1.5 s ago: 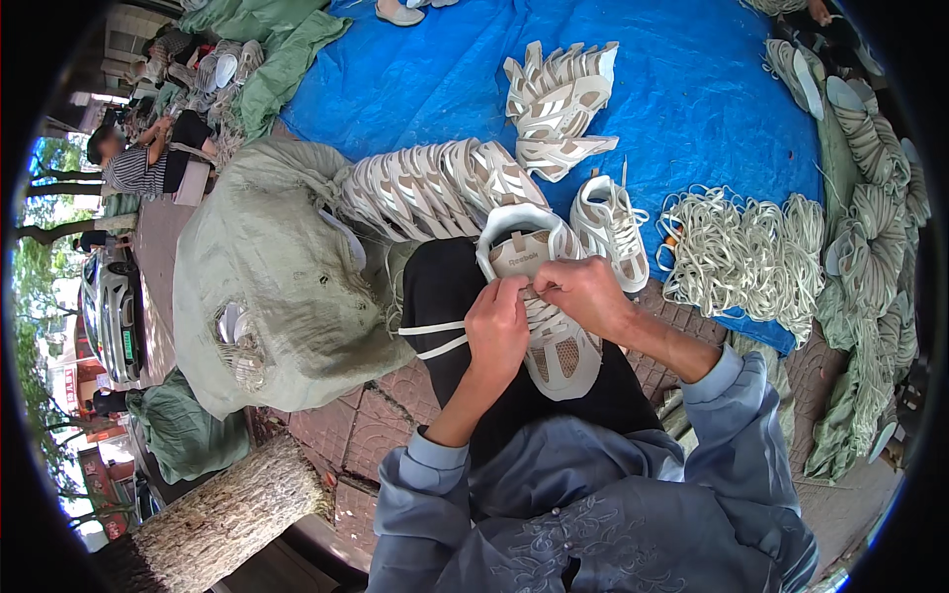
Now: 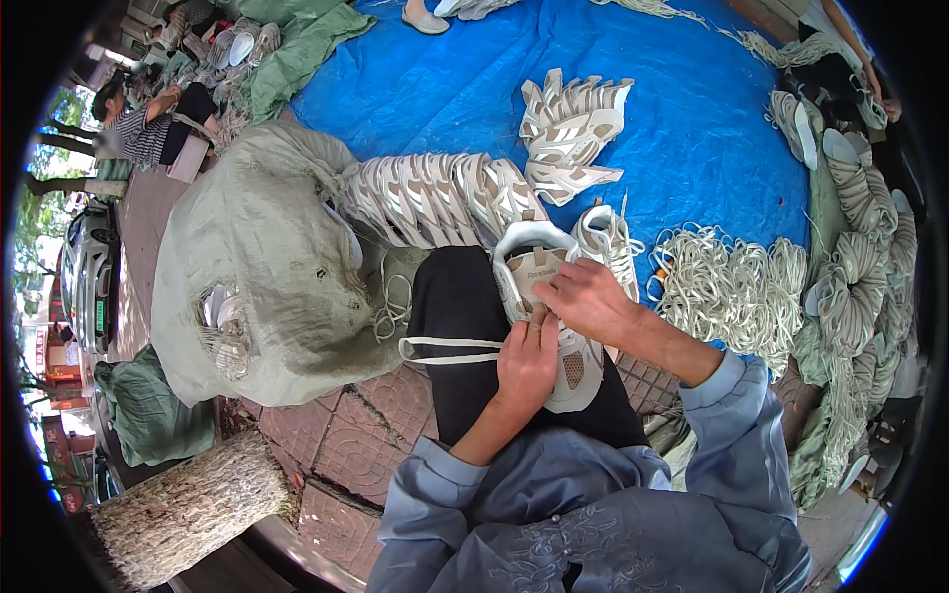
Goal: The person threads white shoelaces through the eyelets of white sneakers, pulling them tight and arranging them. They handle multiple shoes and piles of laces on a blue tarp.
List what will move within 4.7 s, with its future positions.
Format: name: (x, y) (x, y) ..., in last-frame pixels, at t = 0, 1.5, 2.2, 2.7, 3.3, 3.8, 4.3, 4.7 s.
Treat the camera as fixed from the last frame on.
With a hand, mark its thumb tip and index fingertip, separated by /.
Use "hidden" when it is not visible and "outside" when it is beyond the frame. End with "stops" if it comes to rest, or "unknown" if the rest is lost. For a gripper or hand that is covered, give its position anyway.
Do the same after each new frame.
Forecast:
white shoelace: (543, 317) (550, 319) (556, 316) (548, 306) (551, 297) (553, 301) stops
left hand: (547, 340)/(549, 312) (532, 312)/(532, 303) (528, 297)/(529, 285) (335, 294)/(336, 287) (178, 316)/(176, 311) (135, 364)/(131, 352) (184, 322)/(183, 312) (523, 306)/(522, 307)
right hand: (558, 305)/(547, 290) (554, 292)/(550, 283) (546, 274)/(537, 264) (590, 231)/(583, 221) (770, 102)/(757, 92) (814, 88)/(812, 84) (870, 145)/(872, 148) (813, 146)/(814, 150)

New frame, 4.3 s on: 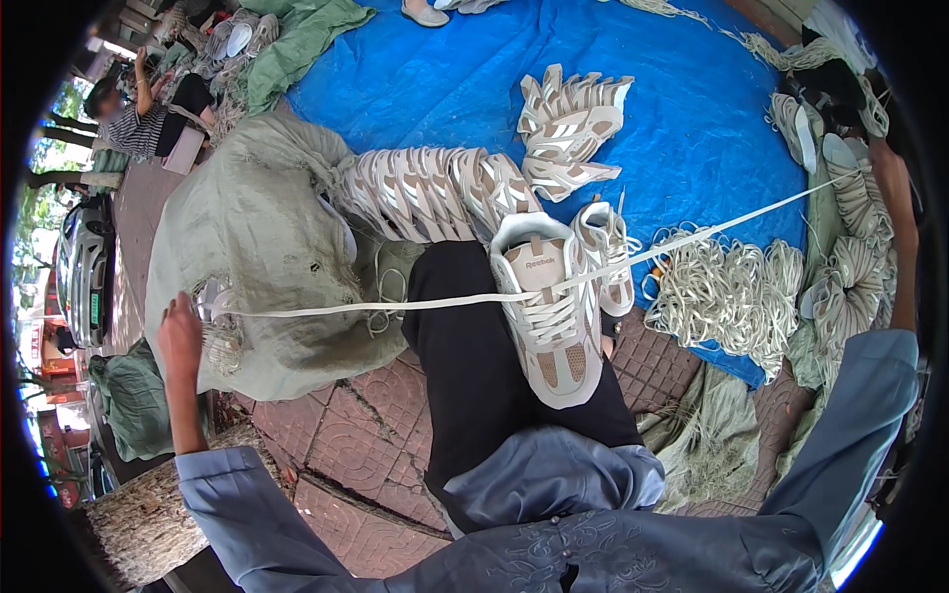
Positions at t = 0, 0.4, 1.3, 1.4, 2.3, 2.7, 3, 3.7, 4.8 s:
white shoelace: (547, 302) (550, 304) (539, 309) (548, 308) (537, 317) (531, 316) (535, 317) (550, 311) (556, 300)
left hand: (184, 313)/(183, 303) (521, 303)/(521, 303) (518, 306)/(513, 300) (530, 305)/(522, 301) (508, 312)/(510, 317) (499, 306)/(507, 291) (522, 313)/(522, 317) (541, 308)/(539, 321) (539, 297)/(537, 297)
right hand: (876, 153)/(878, 157) (818, 151)/(819, 155) (818, 161)/(820, 166) (830, 159)/(833, 163) (532, 302)/(525, 295) (532, 307)/(538, 301) (541, 309)/(543, 305) (570, 300)/(573, 290) (610, 257)/(612, 258)

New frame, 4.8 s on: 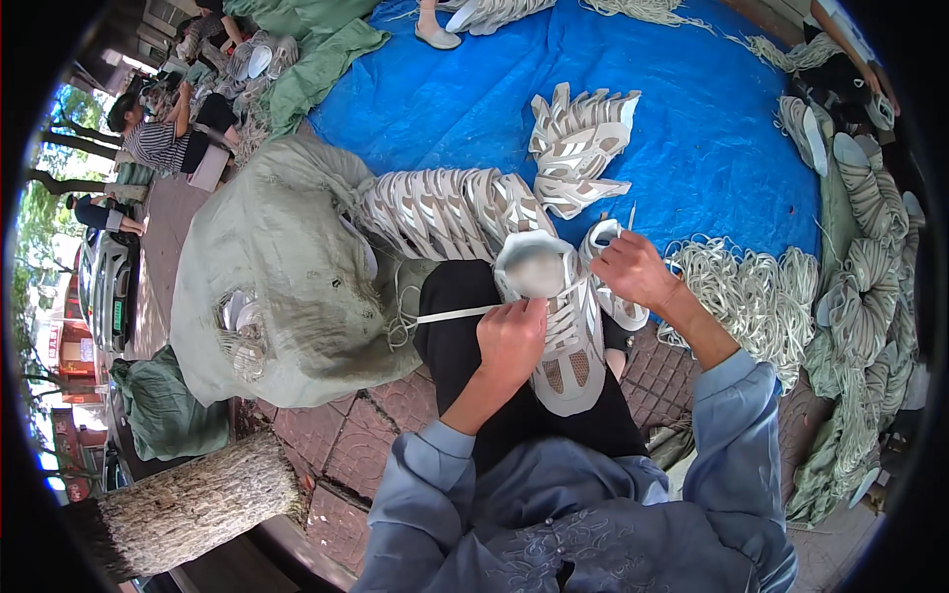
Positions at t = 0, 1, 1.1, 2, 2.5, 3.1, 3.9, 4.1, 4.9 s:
left hand: (539, 312)/(537, 312) (514, 311)/(514, 308) (518, 305)/(516, 302) (514, 308)/(513, 307) (473, 312)/(472, 316) (406, 311)/(410, 306) (541, 343)/(542, 335) (550, 354)/(554, 341) (541, 312)/(554, 312)
right hand: (608, 271)/(610, 272) (563, 301)/(561, 301) (560, 299)/(559, 299) (564, 312)/(556, 302) (563, 295)/(561, 295) (597, 269)/(586, 256) (572, 319)/(568, 309) (564, 323)/(552, 303) (577, 329)/(573, 322)

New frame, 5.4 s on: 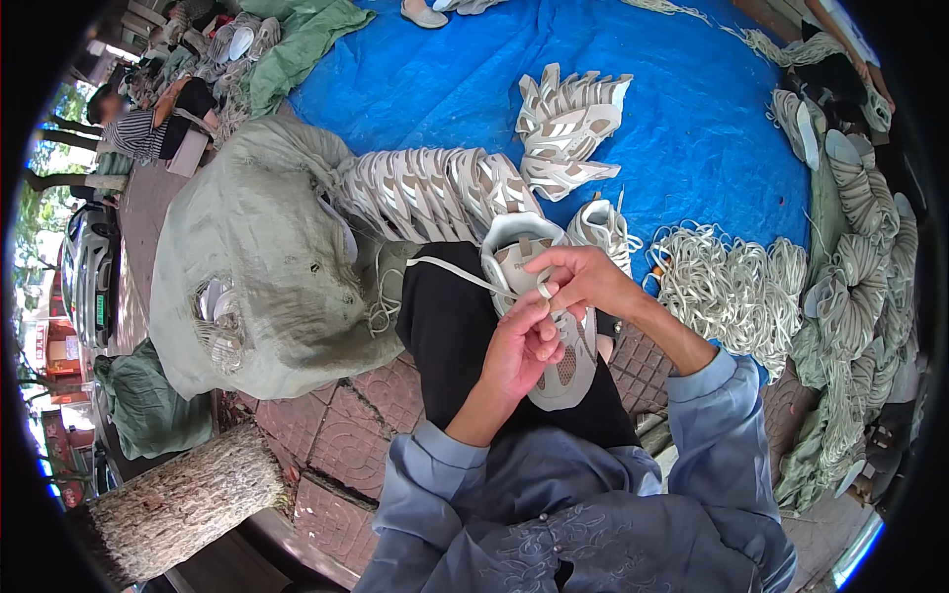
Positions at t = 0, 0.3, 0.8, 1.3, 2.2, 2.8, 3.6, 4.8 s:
white shoelace: (544, 298) (541, 310) (547, 309) (533, 302) (541, 301) (535, 302) (551, 306) (533, 323)
left hand: (544, 304)/(557, 290) (508, 301)/(513, 283) (516, 300)/(521, 289) (452, 287)/(453, 279) (312, 261)/(317, 249) (174, 329)/(177, 322) (452, 266)/(459, 263) (515, 320)/(516, 309)
right hand: (551, 306)/(530, 272) (570, 304)/(557, 287) (581, 306)/(591, 300) (560, 304)/(565, 300) (603, 246)/(595, 243) (807, 168)/(799, 158) (560, 282)/(556, 282) (542, 336)/(538, 329)

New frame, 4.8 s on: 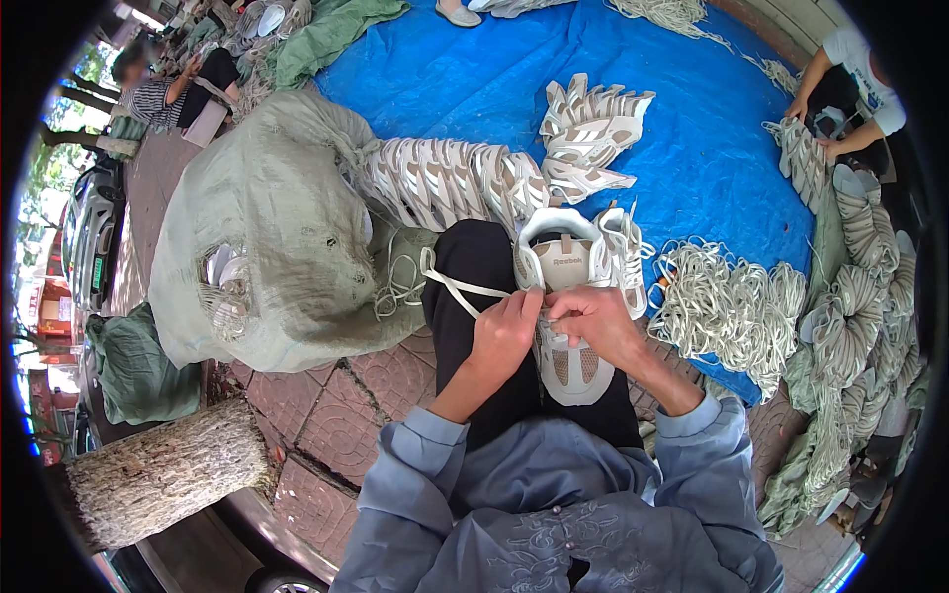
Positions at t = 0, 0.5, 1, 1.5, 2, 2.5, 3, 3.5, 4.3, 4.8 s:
white shoelace: (549, 311) (554, 304) (559, 306) (565, 310) (565, 309) (555, 309) (548, 285) (556, 289) (556, 290) (567, 290)
left hand: (531, 307)/(534, 297) (516, 308)/(512, 300) (531, 304)/(527, 302) (567, 279)/(563, 281) (571, 283)/(572, 287) (545, 299)/(541, 303) (510, 247)/(524, 239) (257, 227)/(262, 221) (215, 243)/(216, 240) (278, 217)/(281, 209)
right hand: (557, 325)/(554, 317) (612, 278)/(607, 268) (590, 295)/(588, 287) (596, 290)/(600, 290) (586, 287)/(590, 285) (582, 300)/(586, 291) (550, 299)/(550, 295) (789, 149)/(778, 148) (851, 177)/(842, 169) (877, 186)/(873, 183)

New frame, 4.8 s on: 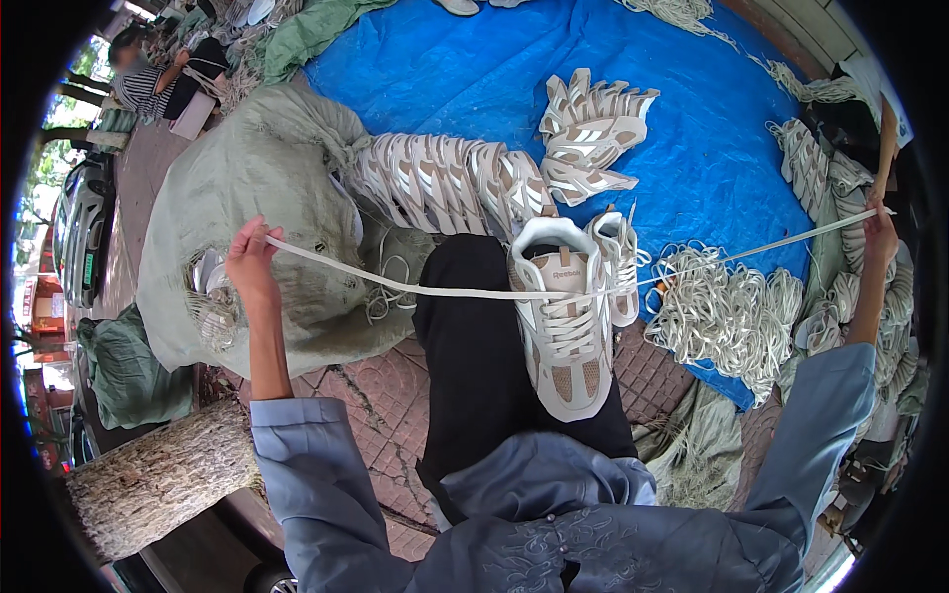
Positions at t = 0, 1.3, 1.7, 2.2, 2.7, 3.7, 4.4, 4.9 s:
white shoelace: (565, 308) (552, 322) (552, 328) (555, 315) (563, 317) (560, 319) (566, 318) (576, 314)
left hand: (258, 228)/(261, 219) (517, 302)/(517, 302) (529, 318)/(532, 296) (529, 296)/(518, 299) (555, 290)/(553, 287) (568, 285)/(569, 290) (570, 288)/(574, 289) (581, 288)/(585, 284)
right hand: (878, 201)/(873, 196) (552, 318)/(552, 312) (548, 325)/(548, 324) (596, 288)/(597, 285) (591, 297)/(596, 296) (597, 297)/(604, 297) (589, 291)/(598, 292) (602, 292)/(604, 291)

